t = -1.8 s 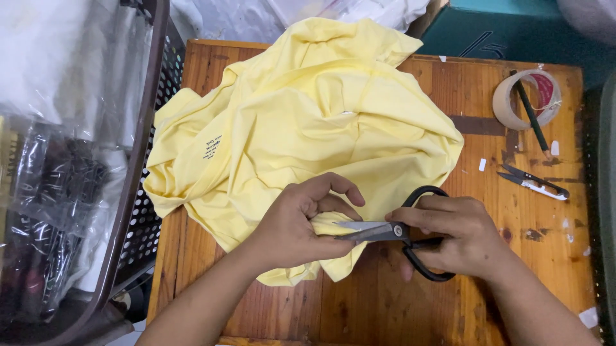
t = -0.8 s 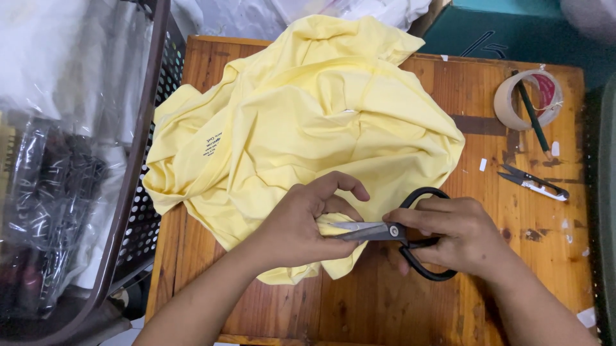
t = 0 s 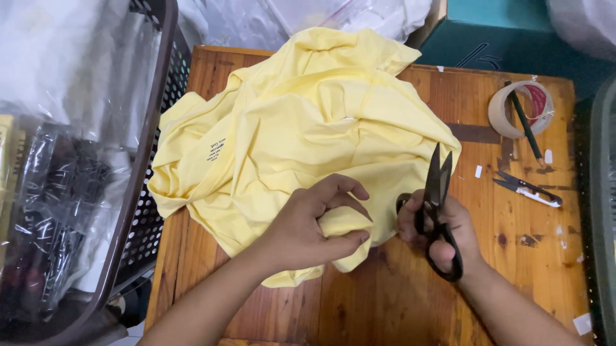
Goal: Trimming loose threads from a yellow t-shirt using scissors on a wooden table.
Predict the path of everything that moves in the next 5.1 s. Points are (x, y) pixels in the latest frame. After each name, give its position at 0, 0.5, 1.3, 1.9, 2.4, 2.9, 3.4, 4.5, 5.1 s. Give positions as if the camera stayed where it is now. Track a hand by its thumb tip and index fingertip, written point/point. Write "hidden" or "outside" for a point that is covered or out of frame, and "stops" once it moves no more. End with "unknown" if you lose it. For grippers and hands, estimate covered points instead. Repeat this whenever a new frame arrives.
yellow t-shirt: (310, 150) (309, 153) (305, 153) (303, 153) (292, 179) (282, 196) (268, 200) (249, 197) (265, 199)
large black-handled scissors: (433, 205) (451, 182) (448, 188) (418, 208) (392, 261) (405, 226) (441, 184) (463, 179) (520, 173)
left hand: (364, 236)/(361, 201) (329, 207)/(347, 198) (355, 246)/(346, 203) (355, 234)/(353, 233) (306, 329)/(332, 309) outside outside/(99, 343) outside (71, 330)/(32, 333)
right hand: (447, 256)/(411, 208) (407, 196)/(434, 183) (397, 209)/(432, 187) (378, 224)/(404, 208) (368, 291)/(376, 260) (382, 244)/(390, 226) (405, 198)/(435, 186) (422, 187)/(451, 178) (463, 176)/(496, 181)

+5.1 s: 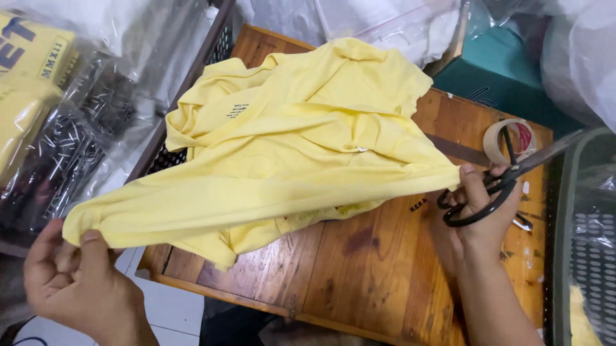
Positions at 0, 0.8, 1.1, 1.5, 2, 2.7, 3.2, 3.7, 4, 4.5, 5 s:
yellow t-shirt: (303, 149) (306, 136) (314, 131) (316, 131) (316, 131) (308, 128) (306, 133) (310, 132) (304, 129) (305, 130) (310, 133)
large black-handled scissors: (513, 170) (495, 119) (494, 110) (497, 113) (496, 112) (477, 118) (454, 131) (420, 159) (418, 160) (421, 151) (420, 156)
left hand: (90, 233)/(56, 225) (78, 186)/(61, 181) (45, 169)/(34, 156) (55, 159)/(65, 183) (59, 167)/(57, 170) (61, 163)/(50, 159) (332, 212)/(327, 191) (369, 186)/(361, 182) (365, 185)/(364, 173) (325, 176)/(330, 161) (316, 187)/(325, 173)
right hand: (466, 168)/(492, 176) (461, 122)/(482, 125) (461, 118)/(478, 119) (481, 124)/(474, 123) (488, 124)/(473, 124) (460, 122)/(446, 131) (431, 149)/(438, 141) (389, 179)/(402, 168) (387, 183)/(403, 168) (391, 168)/(405, 161) (382, 177)/(403, 166)

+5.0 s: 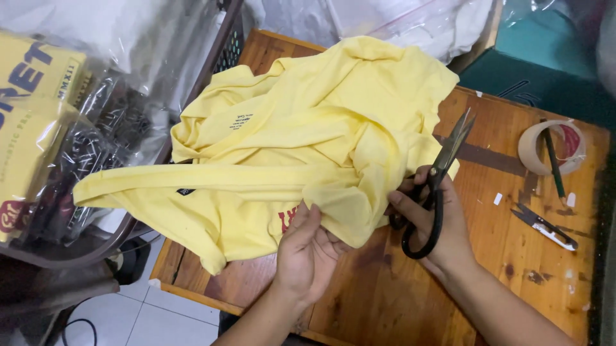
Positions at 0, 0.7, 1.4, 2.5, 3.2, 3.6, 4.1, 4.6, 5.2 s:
large black-handled scissors: (435, 174) (433, 194) (409, 209) (431, 196) (423, 194) (424, 212) (406, 225) (399, 229) (397, 229)
left hand: (318, 208)/(330, 191) (313, 235)/(263, 202) (374, 203)/(371, 192) (377, 230)/(371, 220) (371, 235)/(372, 211) (346, 226)/(337, 210) (346, 229)/(346, 215) (348, 232)/(344, 219) (346, 231)/(346, 224)
right hand: (392, 196)/(416, 185) (387, 213)/(415, 202) (372, 228)/(396, 214) (387, 213)/(413, 209) (391, 215)/(406, 210) (383, 244)/(396, 184) (389, 244)/(393, 207) (397, 233)/(393, 207) (385, 238)/(416, 245)

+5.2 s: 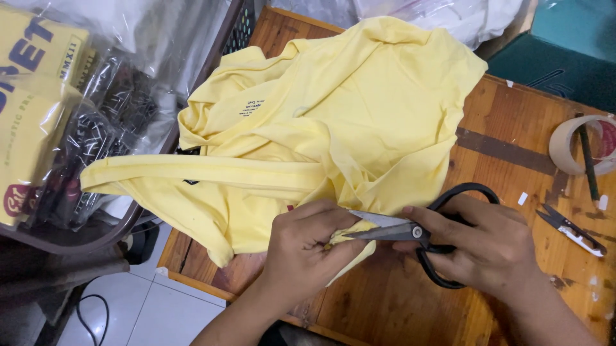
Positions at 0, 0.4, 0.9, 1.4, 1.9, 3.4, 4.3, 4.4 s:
left hand: (362, 232)/(363, 225) (362, 230)/(358, 223) (366, 224)/(351, 226) (356, 226)/(355, 221) (363, 222)/(358, 215) (360, 255)/(364, 245) (354, 254)/(363, 241) (354, 254)/(364, 241)
right hand: (403, 241)/(437, 251) (422, 244)/(408, 209) (395, 243)/(408, 207) (399, 236)/(406, 210) (398, 236)/(415, 207) (435, 246)/(413, 217) (437, 241)/(418, 214) (438, 241)/(417, 214)

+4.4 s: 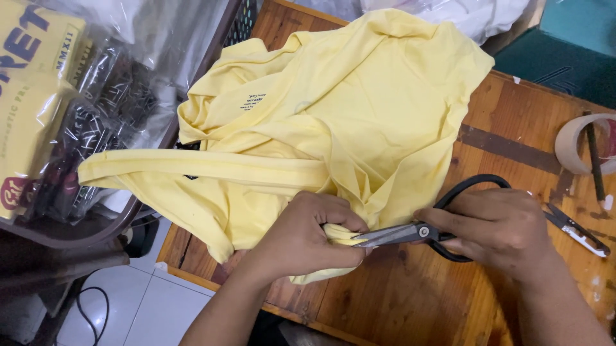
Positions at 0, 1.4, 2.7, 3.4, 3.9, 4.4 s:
yellow t-shirt: (327, 135) (328, 135) (326, 131) (327, 132) (320, 141) (302, 138)
large black-handled scissors: (424, 231) (442, 201) (429, 195) (444, 186) (536, 160) (532, 202)
left hand: (357, 252)/(367, 239) (383, 232)/(385, 220) (377, 222)/(379, 209) (359, 212)/(368, 208) (296, 209)/(307, 196) (259, 254)/(273, 178)
right hand: (443, 241)/(421, 212) (396, 236)/(419, 209) (394, 227)/(409, 204) (407, 220)/(421, 193) (526, 185)/(552, 164) (519, 231)/(547, 205)

